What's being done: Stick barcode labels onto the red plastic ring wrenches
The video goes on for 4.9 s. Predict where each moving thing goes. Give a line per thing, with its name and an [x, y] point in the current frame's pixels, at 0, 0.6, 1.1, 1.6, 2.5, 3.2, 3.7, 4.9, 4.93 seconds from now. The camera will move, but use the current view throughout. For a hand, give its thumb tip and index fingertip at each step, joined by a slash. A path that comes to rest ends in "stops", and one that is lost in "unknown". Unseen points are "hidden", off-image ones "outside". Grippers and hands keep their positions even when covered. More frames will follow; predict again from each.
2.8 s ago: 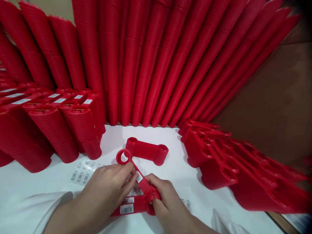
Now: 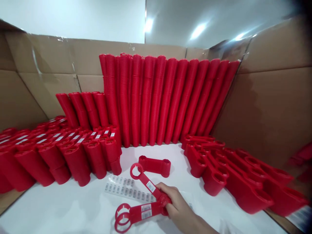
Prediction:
bunch of red ring wrenches: [149, 203] [150, 196] [152, 192] [151, 190] [151, 178] [152, 183] [155, 185] [156, 189] [156, 189]
barcode label sheet: [129, 190] [129, 190] [139, 186] [127, 173] stops
right hand: [164, 205]/[156, 203] [164, 202]/[156, 199] [166, 196]/[159, 194] [165, 192]/[157, 191] [166, 186]/[156, 179] [167, 187]/[157, 179] [167, 188]/[158, 183] stops

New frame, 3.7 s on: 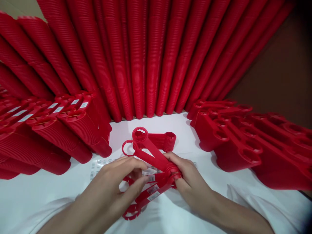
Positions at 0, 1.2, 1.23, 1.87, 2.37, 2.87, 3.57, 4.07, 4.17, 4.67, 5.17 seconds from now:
bunch of red ring wrenches: [156, 175] [158, 180] [158, 180] [156, 186] [151, 188] [152, 187] [151, 191] [151, 197] [150, 199] [150, 188] [150, 187]
barcode label sheet: [101, 169] [101, 169] [101, 169] [101, 169] [142, 168] [160, 163] [160, 163] [160, 163] [160, 163] [160, 163] [146, 168]
left hand: [146, 174]/[148, 179] [147, 171]/[151, 169] [146, 172]/[151, 169] [147, 168]/[144, 176] [122, 159]/[121, 160] unknown
right hand: [173, 175]/[161, 171] [176, 179]/[159, 171] [176, 179]/[159, 171] [174, 183]/[157, 176] [172, 184]/[155, 176] [168, 180]/[156, 177] [167, 188]/[153, 181] [165, 189]/[150, 184] [164, 190]/[150, 186] [169, 187]/[153, 179] [168, 184]/[155, 179]

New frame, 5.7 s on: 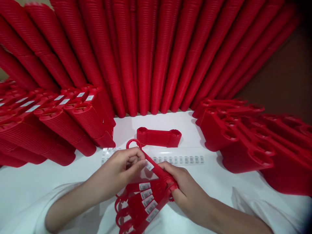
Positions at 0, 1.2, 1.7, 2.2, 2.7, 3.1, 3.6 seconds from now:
bunch of red ring wrenches: [151, 190] [153, 192] [154, 183] [153, 183] [152, 186] [153, 192] [153, 198]
barcode label sheet: [158, 157] [158, 157] [158, 157] [155, 161] [166, 164] stops
left hand: [146, 159]/[140, 170] [139, 149]/[136, 140] [131, 158]/[125, 165] [121, 151]/[120, 155] unknown
right hand: [169, 186]/[154, 180] [168, 187]/[153, 181] [174, 181]/[158, 173] [174, 182]/[157, 174] [172, 185]/[158, 179] [170, 187]/[155, 182] [169, 191]/[153, 185]

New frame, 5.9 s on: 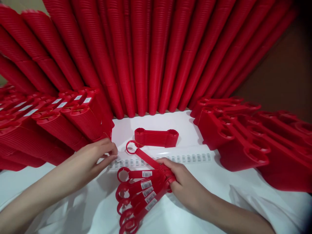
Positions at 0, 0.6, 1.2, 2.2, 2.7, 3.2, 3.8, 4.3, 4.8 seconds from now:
bunch of red ring wrenches: [148, 183] [149, 190] [149, 191] [144, 193] [141, 197] [138, 177] [149, 127] [148, 130] [148, 130]
bunch of red ring wrenches: [156, 136] [156, 136] [156, 136] [156, 136] [156, 136] [156, 136] [156, 136] [151, 139] [149, 137]
barcode label sheet: [160, 157] [144, 184] stops
left hand: [120, 157]/[113, 161] [145, 163]/[141, 174] [147, 162]/[141, 173] [130, 175]/[131, 183] [137, 214]/[138, 190] [146, 173]/[145, 182] [139, 200]/[145, 200] [142, 214]/[149, 216] [144, 206]/[151, 191]
right hand: [168, 181]/[149, 168] [169, 189]/[149, 179] [169, 189]/[151, 181] [164, 181]/[152, 181] [165, 192]/[150, 186] [157, 173]/[152, 175] [159, 130]/[160, 130] [152, 145]/[155, 141] [154, 141]/[157, 139]

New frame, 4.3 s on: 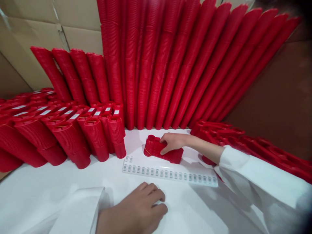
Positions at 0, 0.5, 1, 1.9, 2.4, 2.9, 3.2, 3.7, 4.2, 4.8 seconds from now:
bunch of red ring wrenches: [162, 149] [161, 146] [162, 144] [147, 168] [153, 162] [150, 166] [148, 168] [148, 169] stops
left hand: [156, 213]/[163, 215] [158, 206]/[162, 195] [144, 175]/[148, 163] [136, 153]/[136, 151] [136, 161]/[136, 161] [138, 166]/[136, 173] [148, 163]/[144, 172] [149, 164]/[146, 172] [148, 168]/[144, 167] [130, 154]/[131, 155]
right hand: [163, 154]/[164, 151] [164, 150]/[166, 149] [166, 152]/[171, 152] [162, 185]/[153, 183] [159, 181]/[153, 177] [155, 183]/[152, 182] [154, 188]/[149, 185] [154, 189]/[150, 187] [154, 192]/[148, 189] [158, 192]/[149, 186]

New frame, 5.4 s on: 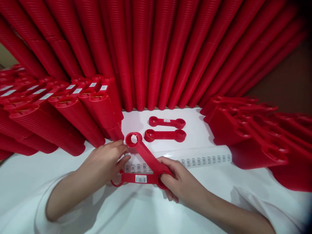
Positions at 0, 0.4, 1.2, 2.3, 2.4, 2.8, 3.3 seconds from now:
bunch of red ring wrenches: [146, 166] [146, 162] [146, 170] [147, 169] [147, 169] [145, 171] [152, 170]
barcode label sheet: [179, 159] [175, 152] stops
left hand: [127, 154]/[129, 156] [131, 153]/[125, 159] [148, 156]/[141, 165] [144, 157]/[140, 167] [144, 158]/[139, 168] [137, 145]/[128, 135] [125, 146]/[125, 147]
right hand: [161, 179]/[153, 174] [159, 174]/[153, 172] [158, 182]/[151, 179] [158, 182]/[149, 178] [159, 184]/[150, 178] [160, 187]/[152, 181] [163, 174]/[156, 171]

